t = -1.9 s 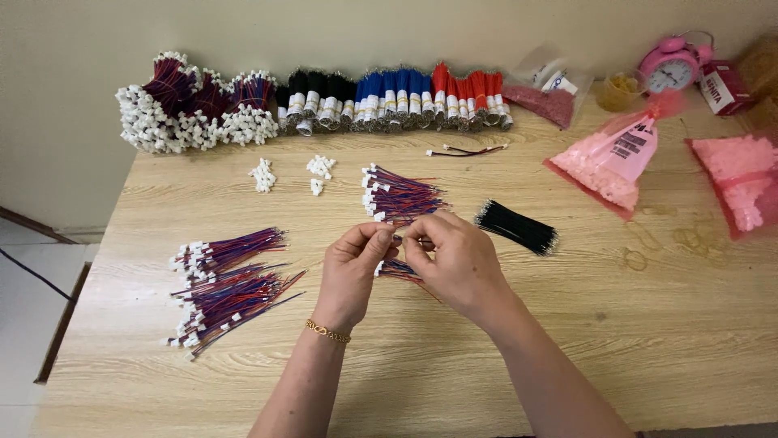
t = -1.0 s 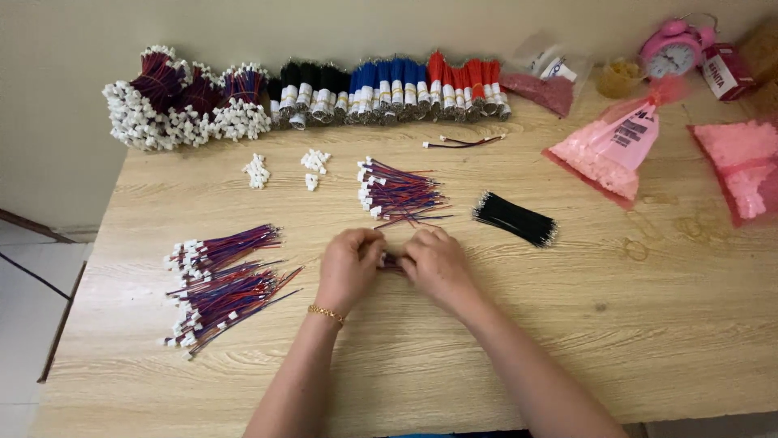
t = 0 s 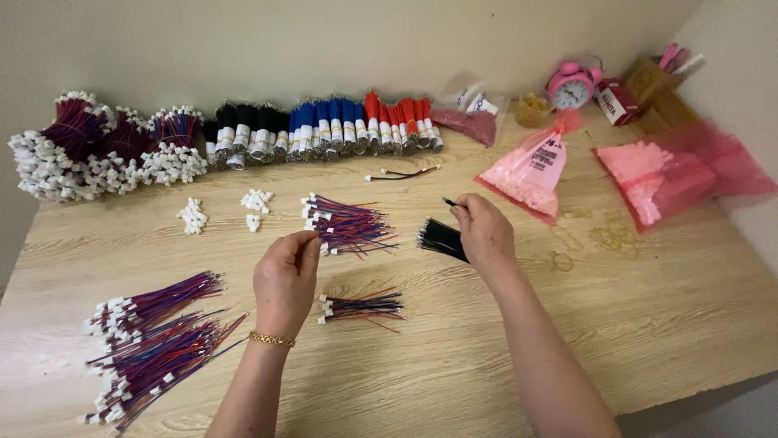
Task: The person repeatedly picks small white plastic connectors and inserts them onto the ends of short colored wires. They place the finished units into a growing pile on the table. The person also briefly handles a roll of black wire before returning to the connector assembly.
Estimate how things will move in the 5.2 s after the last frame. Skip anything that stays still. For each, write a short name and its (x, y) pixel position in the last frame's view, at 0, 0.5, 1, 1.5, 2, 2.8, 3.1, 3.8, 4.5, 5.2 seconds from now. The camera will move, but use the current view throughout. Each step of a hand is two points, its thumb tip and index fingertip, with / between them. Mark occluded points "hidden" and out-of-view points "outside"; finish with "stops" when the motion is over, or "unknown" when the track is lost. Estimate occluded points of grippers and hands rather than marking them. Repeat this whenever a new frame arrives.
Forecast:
small bunch of black wires: (457, 207) (392, 232) (363, 251) (360, 251) (359, 254) (398, 223) (391, 243) (384, 242) (368, 254) (366, 254)
colored wires with white connector: (334, 242) (347, 249) (339, 256) (333, 260) (335, 264) hidden hidden hidden hidden hidden
colored wires with white connector: hidden hidden hidden hidden hidden hidden (344, 247) (343, 238) (339, 260) (343, 263)
left hand: (314, 242)/(315, 237) (331, 245)/(334, 236) (332, 255)/(338, 250) (320, 253)/(333, 249) (325, 257)/(337, 253) (329, 278)/(329, 272) (331, 240)/(327, 230) (329, 237)/(328, 233) (329, 260)/(336, 253) (331, 258)/(338, 249)
right hand: (454, 207)/(455, 206) (393, 231)/(390, 240) (345, 256)/(346, 255) (342, 262)/(346, 260) (345, 263)/(346, 258) (391, 226)/(390, 233) (377, 245)/(375, 244) (368, 247)/(366, 244) (349, 262)/(351, 259) (352, 261)/(355, 261)

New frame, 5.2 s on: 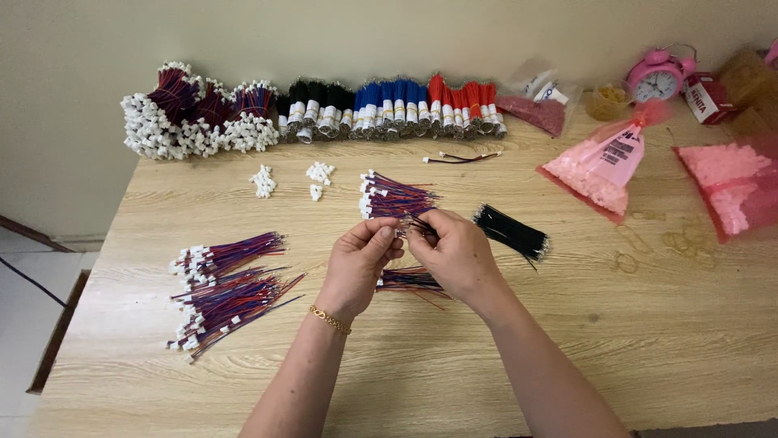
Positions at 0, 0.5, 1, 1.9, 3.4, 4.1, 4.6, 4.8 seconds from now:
small bunch of black wires: (424, 227) (417, 232) (440, 210) (419, 233) (420, 233) (417, 237) (445, 204) (435, 212)
colored wires with white connector: hidden hidden (397, 226) (397, 230) (396, 239) (402, 245) hidden hidden
left hand: (389, 229)/(396, 222) (390, 244)/(394, 237) (380, 235)/(377, 226) (394, 238)/(394, 230) (392, 242)/(393, 225) (399, 247)/(398, 233) (383, 246)/(381, 240) (391, 233)/(390, 225)
right hand: (410, 232)/(413, 233) (410, 236)/(407, 239) (438, 217)/(438, 216) (408, 236)/(405, 234) (409, 237)/(411, 234) (407, 242)/(410, 240) (440, 206)/(440, 215) (429, 218)/(429, 218)

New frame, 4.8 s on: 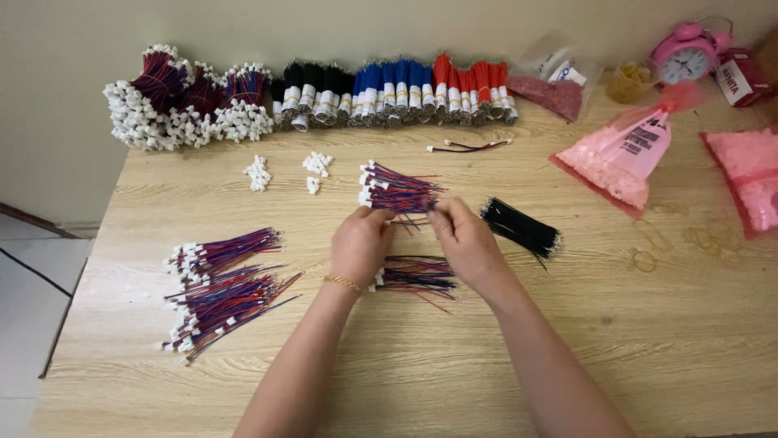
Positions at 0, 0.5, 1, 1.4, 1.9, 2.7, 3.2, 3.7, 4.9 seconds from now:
small bunch of black wires: (438, 209) (432, 227) (428, 236) (426, 233) (421, 232) (419, 235) (425, 232) (416, 236) (422, 221)
colored wires with white connector: (405, 221) (404, 221) (399, 240) (396, 245) (397, 246) (400, 247) (401, 243) (399, 246) hidden
left hand: (391, 229)/(391, 220) (389, 221)/(392, 216) (393, 239)/(398, 236) (384, 233)/(396, 230) (386, 230)/(402, 231) (389, 230)/(401, 231) (390, 230)/(397, 230) (391, 237)/(399, 236) (379, 223)/(378, 219)
right hand: (431, 216)/(431, 215) (421, 228)/(416, 226) (412, 243)/(409, 237) (413, 240)/(416, 236) (409, 244)/(413, 239) (406, 247)/(409, 244) (410, 244)/(412, 246) (406, 246)/(414, 251) (418, 223)/(413, 224)

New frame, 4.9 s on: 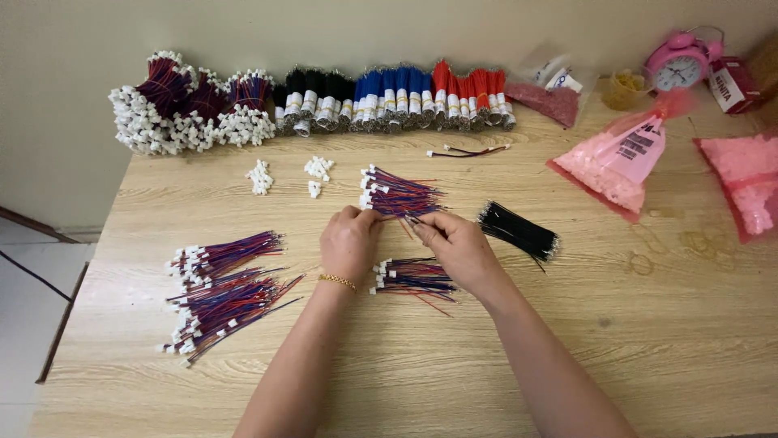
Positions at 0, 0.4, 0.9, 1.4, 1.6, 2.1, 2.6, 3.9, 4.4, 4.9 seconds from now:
small bunch of black wires: (422, 223) (423, 228) (420, 236) (428, 233) (431, 234) (415, 236) (417, 233) (408, 250) (410, 242) (427, 216)
colored wires with white connector: (391, 218) (393, 221) (400, 231) (401, 233) (400, 233) (394, 236) (397, 237) (390, 252) (391, 248) hidden
left hand: (379, 225)/(377, 221) (374, 224)/(374, 217) (397, 234)/(395, 227) (396, 235)/(400, 228) (390, 235)/(388, 220) (385, 237)/(381, 220) (387, 237)/(382, 222) (386, 256)/(379, 240) (388, 253)/(381, 236) (377, 223)/(371, 214)
right hand: (417, 225)/(413, 225) (417, 230)/(413, 227) (409, 238)/(405, 234) (413, 234)/(410, 232) (417, 233)/(416, 233) (408, 241)/(410, 237) (410, 239)/(414, 237) (399, 255)/(403, 253) (402, 245)/(404, 246) (416, 215)/(413, 211)

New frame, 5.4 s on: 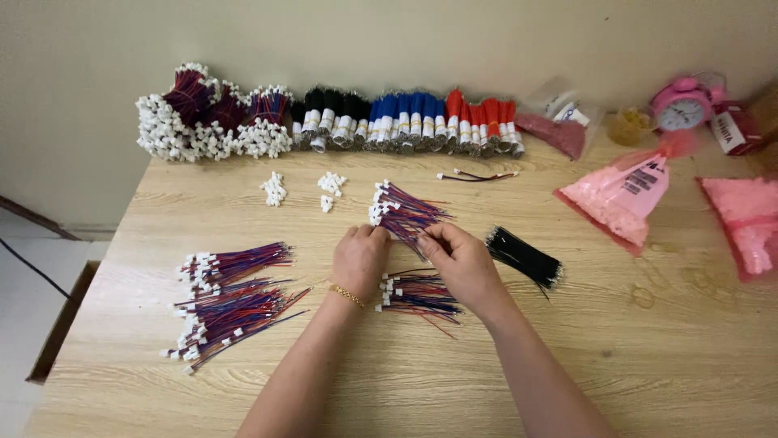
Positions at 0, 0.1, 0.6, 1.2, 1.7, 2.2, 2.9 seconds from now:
small bunch of black wires: (438, 241) (438, 243) (430, 259) hidden hidden hidden hidden
colored wires with white connector: (400, 238) (402, 239) (401, 251) (403, 263) (409, 267) stops
left hand: (387, 242)/(384, 241) (389, 245)/(386, 240) (386, 254)/(391, 241) (390, 263)/(396, 248) (400, 266)/(404, 256) (379, 263)/(381, 254) (383, 227)/(382, 220)
right hand: (424, 243)/(420, 240) (425, 246)/(421, 243) (418, 256)/(415, 254) (414, 268)/(414, 269) (416, 270)/(415, 271) (442, 235)/(436, 236) (430, 243)/(426, 241)

